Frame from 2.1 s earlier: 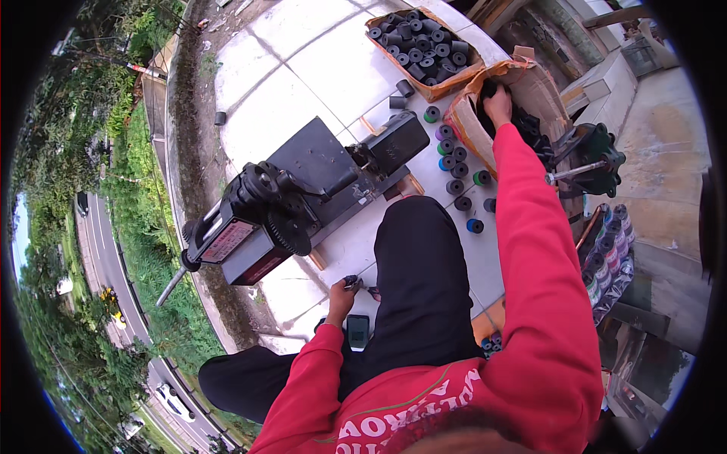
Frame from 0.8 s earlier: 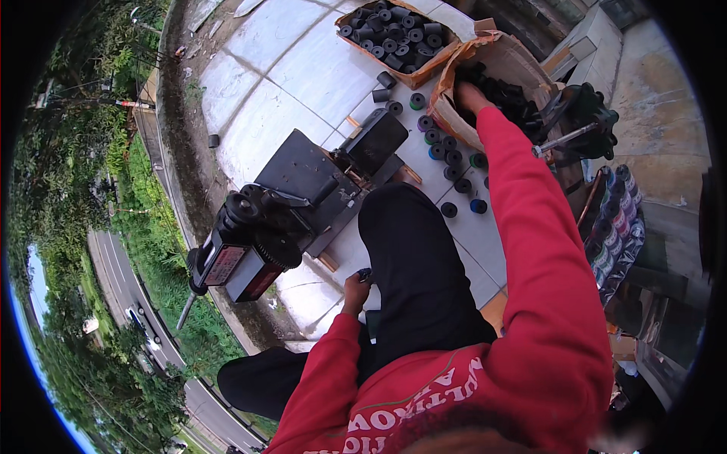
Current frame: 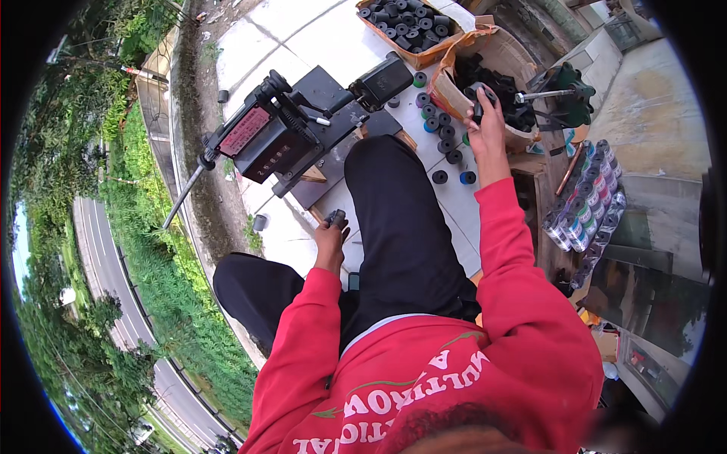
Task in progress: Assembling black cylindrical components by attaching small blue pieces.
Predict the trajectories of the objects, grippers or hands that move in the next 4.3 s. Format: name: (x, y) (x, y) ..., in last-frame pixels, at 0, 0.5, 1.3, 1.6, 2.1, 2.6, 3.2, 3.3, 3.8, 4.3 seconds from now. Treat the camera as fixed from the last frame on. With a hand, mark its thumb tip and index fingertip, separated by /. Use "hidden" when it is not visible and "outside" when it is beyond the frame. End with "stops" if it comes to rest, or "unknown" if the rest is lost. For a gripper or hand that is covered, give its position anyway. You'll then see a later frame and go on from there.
black plastic spool core: (474, 92) (240, 273) (188, 293) (148, 273) (146, 268) (151, 261) (162, 245) stops
black plastic spool core: (487, 95) (315, 198) (304, 216) (294, 220) (291, 225) (288, 229) (284, 221) (286, 223) (185, 228) (187, 184)
black plastic spool core: (478, 111) (334, 221) (325, 214) (313, 216) (310, 219) (306, 222) (309, 215) (308, 221) (302, 231) (298, 228)
left hand: (339, 222)/(340, 213) (284, 228)/(297, 212) (214, 238)/(230, 229) (178, 218)/(183, 214) (186, 203)/(190, 200) (206, 183)/(203, 177) (289, 229)/(278, 227) (295, 232)/(283, 230) (188, 237)/(192, 233) (191, 202)/(191, 205)
right hand: (480, 90)/(481, 87) (309, 208)/(303, 190) (298, 222)/(288, 201) (289, 226)/(280, 210) (291, 231)/(282, 215) (289, 235)/(280, 219) (298, 221)/(282, 206) (300, 225)/(281, 210) (287, 238)/(273, 218) (288, 237)/(278, 223)

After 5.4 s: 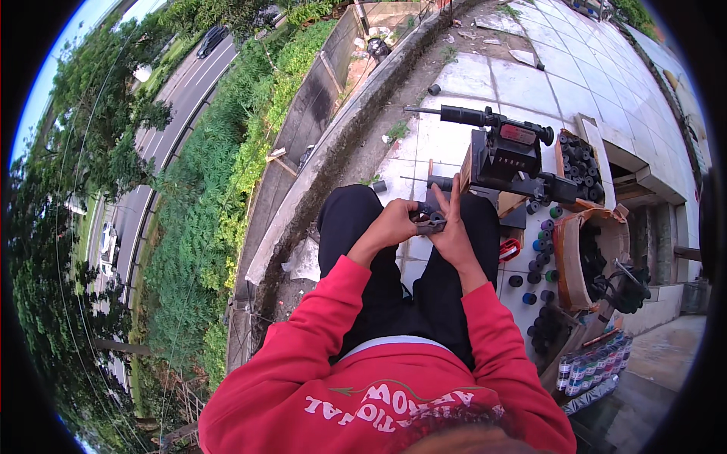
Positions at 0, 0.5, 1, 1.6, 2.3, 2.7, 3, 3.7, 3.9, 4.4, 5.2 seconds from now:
black plastic spool core: (429, 213) (389, 116) (398, 109) (416, 109) (430, 111) stops
left hand: (428, 227)/(422, 223) (374, 123)/(380, 131) (379, 116)/(390, 126) (399, 108)/(406, 121) (407, 130)/(422, 132) (386, 117)/(391, 113) (391, 108)/(393, 101) (399, 108)/(392, 92) (400, 113)/(394, 98) (396, 114)/(391, 93) (397, 109)/(391, 91)
right hand: (425, 225)/(460, 177) (419, 218)/(446, 176) (416, 218)/(428, 187) (416, 220)/(422, 193) (418, 238)/(420, 219) stops

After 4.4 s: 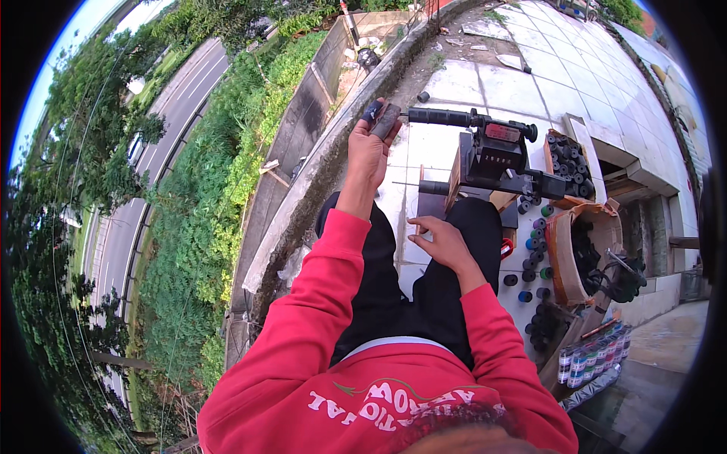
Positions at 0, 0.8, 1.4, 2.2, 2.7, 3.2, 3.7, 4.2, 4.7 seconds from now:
left hand: (387, 120)/(382, 100) (388, 115)/(382, 98) (372, 90)/(380, 84) (361, 140)/(383, 134) (363, 143)/(385, 139) (359, 142)/(382, 138) (365, 142)/(386, 138) (460, 144)/(457, 125) (451, 133)/(452, 118)
right hand: (413, 237)/(414, 222) (414, 238)/(413, 223) (415, 238)/(415, 223) (401, 125)/(404, 115) (399, 117)/(405, 111) (400, 118)/(407, 118) (409, 117)/(420, 118) (411, 119)/(420, 114) (409, 124)/(412, 107)

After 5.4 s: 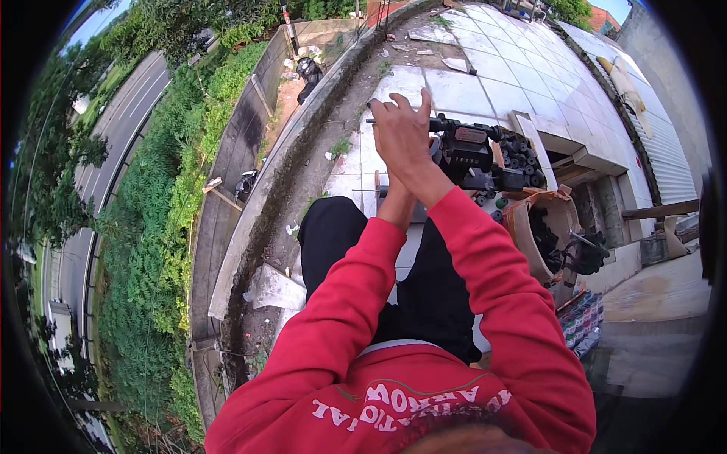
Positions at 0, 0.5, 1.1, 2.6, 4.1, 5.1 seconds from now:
gray thread spool: (385, 193) (385, 193) (381, 191) (283, 155) (440, 269) (345, 180)
gray thread spool: (401, 193) (401, 193) (399, 191) (318, 137) (460, 274) (490, 331)
left hand: (413, 138)/(416, 126) (342, 167)/(343, 174) (390, 189)/(385, 186) (297, 167)/(271, 153) (455, 293)/(455, 255) (316, 176)/(320, 169)
right hand: (380, 123)/(378, 110) (489, 187)/(499, 174) (471, 212)/(469, 203) (332, 217)/(326, 209) (437, 294)/(450, 259) (488, 328)/(493, 334)

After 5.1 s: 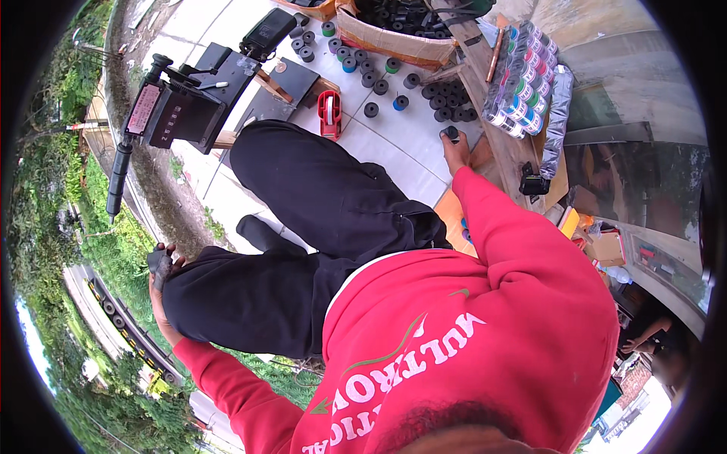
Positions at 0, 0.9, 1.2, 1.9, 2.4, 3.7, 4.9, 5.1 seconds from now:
gray thread spool: (159, 261) (156, 244) (222, 210) (477, 152) hidden hidden hidden hidden
blue thread spool: (400, 103) (400, 103) (400, 103) (400, 103) (400, 103) (377, 93) (402, 105) (402, 105)
left hand: (162, 258)/(163, 241) (167, 254)/(159, 232) (242, 229)/(220, 205) (200, 244)/(191, 210) (166, 266)/(177, 252) (205, 266)/(212, 242) (203, 259)/(205, 238) (203, 258)/(206, 236)
right hand: (444, 136)/(457, 134) (468, 134)/(477, 134) (349, 163)/(343, 132) (465, 149)/(473, 146) (476, 135)/(487, 133) (377, 97)/(384, 82) (406, 85)/(412, 71) (405, 88)/(408, 73)

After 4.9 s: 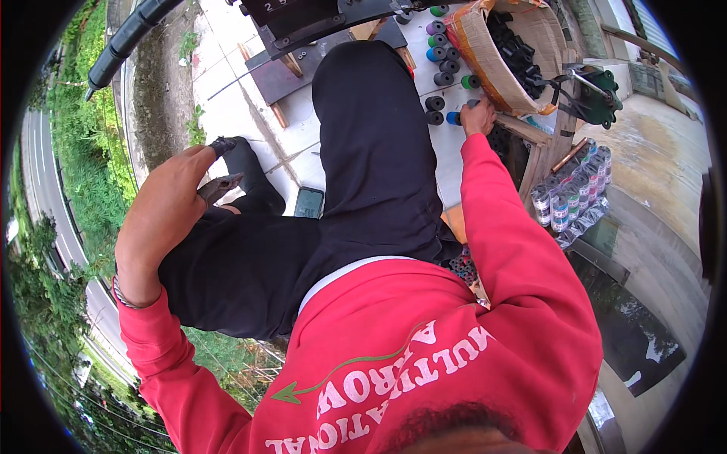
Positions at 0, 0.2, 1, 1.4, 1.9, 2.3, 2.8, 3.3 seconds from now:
gray thread spool: (473, 106) (468, 104) (447, 70) (453, 87) (399, 145) (315, 216) (302, 259) (307, 261)
gray thread spool: (443, 79) (443, 79) (454, 65) (458, 73) (418, 74) (332, 143) (340, 178) (339, 191)
gray thread spool: (449, 67) (449, 67) (449, 67) (466, 69) (429, 104) (331, 201) (353, 190) (335, 183)
left hand: (193, 190)/(207, 163) (195, 188)/(210, 160) (194, 187)/(207, 157) (195, 183)/(208, 154) (296, 180)/(311, 123) (264, 181)/(301, 152) (261, 213)/(301, 180) (279, 218)/(304, 199)
right hand: (468, 104)/(481, 96) (464, 104)/(475, 94) (436, 70)/(463, 63) (453, 70)/(473, 69) (402, 161)/(414, 58) (341, 241)/(288, 146) (371, 196)/(343, 139) (351, 178)/(332, 151)

